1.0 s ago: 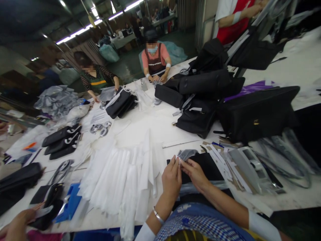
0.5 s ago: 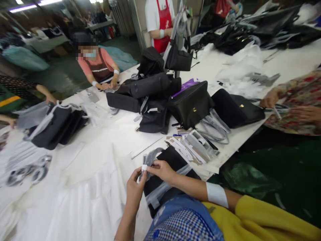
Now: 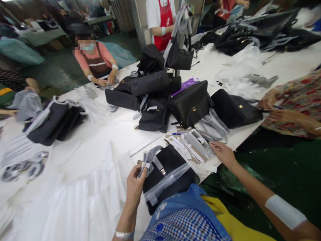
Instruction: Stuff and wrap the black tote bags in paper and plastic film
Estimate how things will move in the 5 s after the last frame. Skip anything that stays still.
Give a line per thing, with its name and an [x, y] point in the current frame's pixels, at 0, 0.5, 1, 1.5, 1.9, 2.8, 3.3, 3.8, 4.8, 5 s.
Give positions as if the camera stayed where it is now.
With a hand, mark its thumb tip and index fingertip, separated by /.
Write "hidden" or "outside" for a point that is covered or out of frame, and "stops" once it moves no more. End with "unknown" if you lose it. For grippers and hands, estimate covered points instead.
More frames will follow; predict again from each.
left hand: [147, 167]/[146, 167] [151, 169]/[150, 168] [141, 172]/[142, 168] [138, 182]/[141, 174] [139, 178]/[143, 172] [144, 174]/[145, 170] [143, 173]/[144, 169] [144, 174]/[145, 171] [144, 181]/[146, 176] [141, 178]/[144, 174]
right hand: [209, 145]/[207, 144] [150, 166]/[150, 165] [142, 170]/[147, 170] [138, 178]/[141, 173] [139, 179]/[141, 174] [216, 145]/[215, 148] [217, 155]/[218, 158] [164, 175]/[165, 174] [147, 177]/[154, 184] [151, 178]/[157, 183]

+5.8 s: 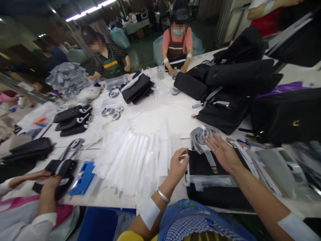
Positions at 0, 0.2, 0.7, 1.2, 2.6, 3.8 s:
black tote bag with plastic band: [218, 178] [226, 177] stops
left hand: [188, 156]/[189, 150] [182, 167]/[184, 169] [154, 162]/[158, 157] [164, 161]/[165, 160] [151, 159]/[153, 160] [173, 157]/[174, 158]
right hand: [215, 138]/[210, 136] [199, 149]/[197, 148] [196, 172]/[194, 172] [194, 180]/[190, 180] [189, 182]/[185, 180] [179, 171]/[177, 157]

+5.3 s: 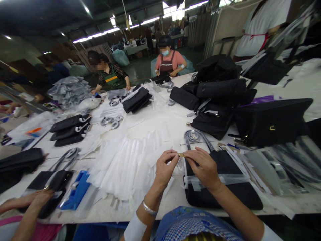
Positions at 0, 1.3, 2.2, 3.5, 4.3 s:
left hand: [179, 156]/[180, 157] [174, 151]/[177, 151] [170, 149]/[174, 152] [191, 143]/[190, 143] [182, 144]/[184, 145]
right hand: [188, 157]/[183, 155] [185, 164]/[182, 157] [195, 155]/[194, 149] [197, 144]/[196, 147] [195, 148]/[192, 148]

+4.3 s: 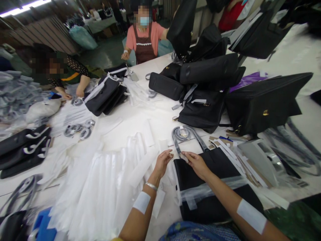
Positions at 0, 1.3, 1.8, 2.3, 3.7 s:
small brown backing paper: hidden [172, 153] [172, 157] [164, 170] [167, 167]
left hand: [170, 152]/[172, 150] [177, 155]/[172, 145] [172, 158]/[170, 147] [165, 172]/[164, 164] [184, 187]/[183, 186]
right hand: [185, 154]/[182, 153] [180, 153]/[176, 153] [183, 153]/[178, 151] [181, 157]/[180, 157] [244, 189]/[239, 182]

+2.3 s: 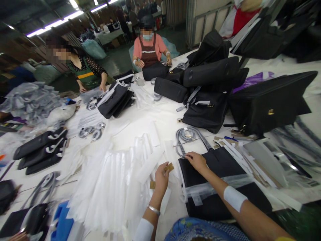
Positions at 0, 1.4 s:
black tote bag with plastic band: [220, 186] [219, 193]
left hand: [171, 170]/[170, 163] [189, 183]/[188, 184]
right hand: [186, 156]/[185, 156] [249, 187]/[246, 181]

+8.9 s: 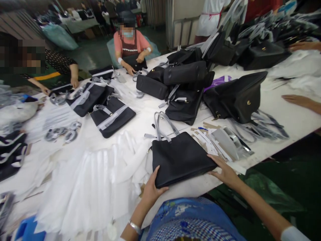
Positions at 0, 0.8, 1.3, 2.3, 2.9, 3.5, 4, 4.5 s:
long white wrapping strip: hidden hidden hidden hidden [131, 158] [129, 148] [126, 120] [153, 93]
left hand: [167, 185]/[158, 164] [163, 170]/[159, 166] [161, 160]/[155, 162] [176, 169]/[174, 158] [175, 170]/[172, 158] [173, 167]/[173, 158] [175, 170]/[173, 159] [175, 166]/[172, 155]
right hand: [208, 169]/[207, 154] [200, 159]/[201, 154] [195, 153]/[197, 147] [181, 158]/[178, 151] [139, 161]/[135, 160] [126, 156]/[129, 154] [123, 138]/[124, 136] [170, 113]/[168, 110]

